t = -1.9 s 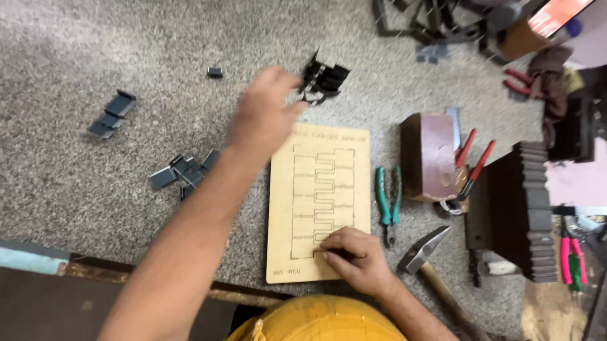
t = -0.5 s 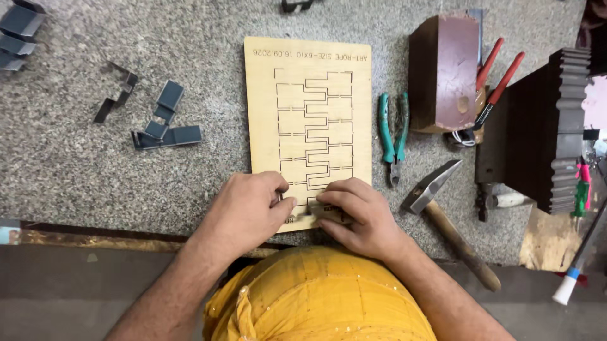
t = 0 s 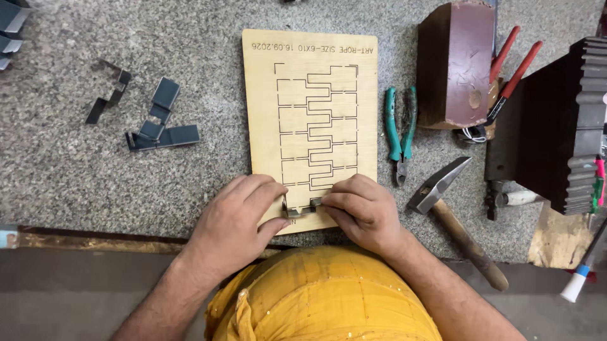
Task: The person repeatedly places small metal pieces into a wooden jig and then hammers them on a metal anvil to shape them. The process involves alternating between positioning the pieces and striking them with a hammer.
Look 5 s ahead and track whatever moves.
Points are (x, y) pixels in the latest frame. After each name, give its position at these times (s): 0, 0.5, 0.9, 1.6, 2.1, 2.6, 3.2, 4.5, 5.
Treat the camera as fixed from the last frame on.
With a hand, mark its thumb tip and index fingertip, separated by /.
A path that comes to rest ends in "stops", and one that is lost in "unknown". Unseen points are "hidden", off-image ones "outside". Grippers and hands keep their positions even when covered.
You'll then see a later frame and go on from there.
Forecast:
bent dark steel strip: (303, 208) (306, 195) (306, 191) (304, 189) (307, 185) (308, 184) (306, 185) (316, 193) (423, 269)
left hand: (286, 224)/(282, 188) (283, 214)/(285, 186) (283, 214)/(285, 187) (283, 213)/(285, 185) (285, 211)/(288, 183) (286, 210)/(287, 183) (288, 211)/(289, 183) (292, 217)/(291, 184) (368, 263)/(380, 240)
right hand: (325, 208)/(326, 199) (327, 206)/(326, 197) (327, 207)/(326, 197) (326, 203)/(325, 193) (327, 202)/(323, 192) (329, 204)/(325, 193) (328, 204)/(325, 193) (333, 205)/(329, 198) (409, 257)/(418, 256)

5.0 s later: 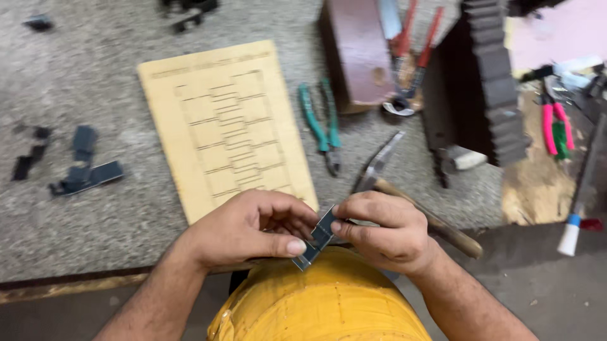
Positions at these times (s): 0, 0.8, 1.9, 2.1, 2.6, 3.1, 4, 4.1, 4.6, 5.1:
bent dark steel strip: (318, 238) (469, 152) (514, 142) (515, 143) (519, 142) (518, 144) (341, 172) (329, 198) (294, 278) (241, 214)
wooden-handled hammer: (403, 201) (395, 205) (534, 231) (544, 240) (536, 239) (548, 241) (408, 210) (402, 207) (416, 195) (416, 195)
left hand: (299, 245)/(316, 221) (466, 149)/(464, 144) (508, 144)/(503, 140) (509, 145)/(506, 141) (511, 147)/(508, 141) (510, 146)/(508, 142) (337, 177)/(336, 164) (323, 203)/(322, 189) (271, 248)/(283, 243) (206, 242)/(195, 214)
right hand: (333, 231)/(339, 227) (433, 241)/(444, 223) (528, 299)/(577, 269) (536, 301)/(585, 273) (532, 302)/(577, 274) (537, 300)/(591, 273) (452, 260)/(454, 234) (445, 252)/(446, 224) (320, 269)/(309, 264) (263, 211)/(259, 203)

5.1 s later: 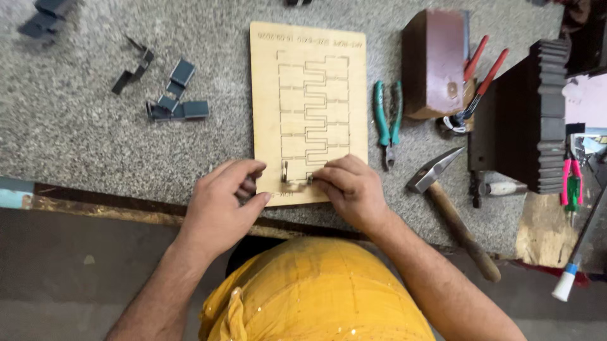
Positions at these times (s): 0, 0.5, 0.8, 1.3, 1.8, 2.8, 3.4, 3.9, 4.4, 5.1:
bent dark steel strip: (298, 180) (296, 180) (296, 178) (299, 175) (302, 173) (302, 176) (305, 173) (305, 172) (331, 180) (482, 155)
wooden-handled hammer: (447, 210) (447, 210) (447, 210) (447, 210) (447, 210) (447, 210) (447, 210) (447, 210) (447, 210) (465, 250)
left hand: (266, 195)/(262, 165) (272, 187)/(284, 153) (277, 186)/(287, 153) (288, 183)/(292, 167) (288, 182)/(292, 177) (285, 183)/(290, 176) (289, 182)/(292, 176) (290, 181)/(292, 178) (319, 186)/(306, 169) (481, 139)/(481, 132)
right hand: (318, 181)/(318, 173) (321, 179)/(313, 169) (321, 176)/(313, 168) (324, 174)/(312, 165) (324, 174)/(319, 163) (305, 185)/(313, 173) (322, 175)/(323, 164) (323, 175)/(324, 165) (348, 191)/(358, 191) (480, 298)/(484, 287)

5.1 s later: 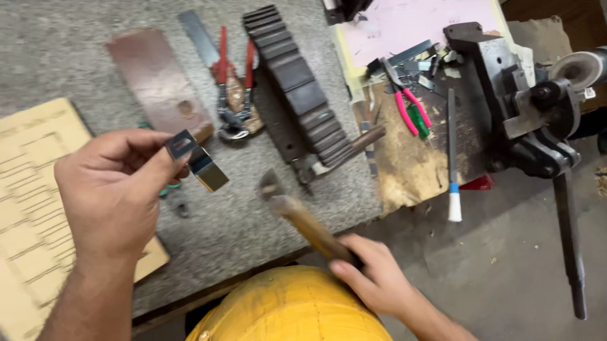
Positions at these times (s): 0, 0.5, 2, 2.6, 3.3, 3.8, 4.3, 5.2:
bent dark steel strip: (196, 160) (330, 145) (330, 140) (329, 143) (168, 218) (50, 295) (51, 288) (56, 280)
wooden-handled hammer: (308, 227) (423, 210) (394, 210) (388, 204) (301, 214) (279, 192) stops
left hand: (177, 147)/(177, 138) (321, 127)/(317, 119) (319, 132)/(314, 129) (317, 133)/(313, 131) (145, 206)/(138, 197) (8, 313)/outside (43, 305)/(15, 280) (29, 305)/(34, 299)
right hand: (336, 268)/(342, 252) (409, 264)/(411, 231) (406, 267)/(422, 232) (401, 265)/(421, 226) (344, 244)/(332, 224) (166, 282)/(147, 260) (90, 269)/(77, 263) (99, 264)/(80, 260)

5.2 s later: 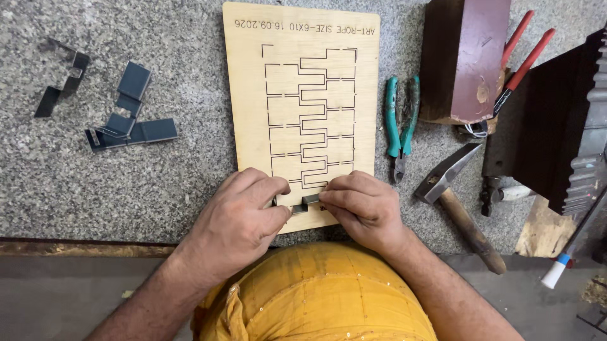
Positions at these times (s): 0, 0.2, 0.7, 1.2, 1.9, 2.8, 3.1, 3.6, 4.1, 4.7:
bent dark steel strip: (300, 205) (299, 204) (318, 208) (392, 227) (525, 221) (542, 207) (541, 208) (543, 209) (545, 225) (321, 211)
wooden-handled hammer: (455, 207) (455, 207) (455, 207) (432, 211) (532, 288) (545, 286) (529, 280) (562, 310) (544, 302) (423, 216)
left hand: (281, 217)/(288, 215) (280, 218)/(287, 215) (302, 218)/(313, 201) (383, 251)/(389, 223) (523, 239)/(522, 216) (545, 225)/(545, 201) (546, 225)/(544, 203) (542, 226)/(542, 203) (536, 241)/(547, 217) (300, 227)/(315, 206)
right hand: (325, 205)/(323, 197) (325, 204)/(322, 197) (343, 213)/(333, 203) (449, 247)/(476, 229) (543, 336)/(533, 313) outside/(604, 334) outside/(576, 323) outside outside (448, 264)/(470, 242)

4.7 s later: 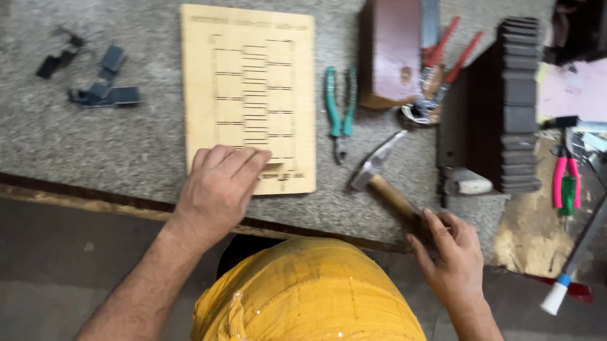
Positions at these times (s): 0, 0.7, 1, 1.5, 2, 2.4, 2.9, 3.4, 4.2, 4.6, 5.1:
bent dark steel strip: (271, 161) (252, 172) (254, 171) (253, 167) (257, 166) (257, 166) (271, 158) (296, 176) (486, 198) (507, 189) (502, 185)
wooden-handled hammer: (396, 199) (420, 200) (420, 200) (420, 200) (420, 200) (420, 200) (420, 200) (408, 206) (530, 282) (518, 285) (500, 289)
left hand: (254, 176)/(264, 154) (239, 178)/(235, 149) (240, 179)/(234, 151) (241, 179)/(236, 148) (242, 179)/(239, 148) (241, 178)/(238, 147) (253, 170)/(260, 157) (291, 191)/(291, 173) (484, 214)/(482, 192) (509, 204)/(503, 178) (505, 204)/(501, 181)
right hand: (413, 238)/(428, 210) (279, 173)/(278, 165) (282, 171)/(277, 162) (288, 171)/(277, 161) (291, 170)/(280, 161) (289, 169)/(281, 162) (294, 173)/(280, 162) (406, 215)/(428, 197) outside/(534, 311) outside/(561, 323) outside/(522, 327)

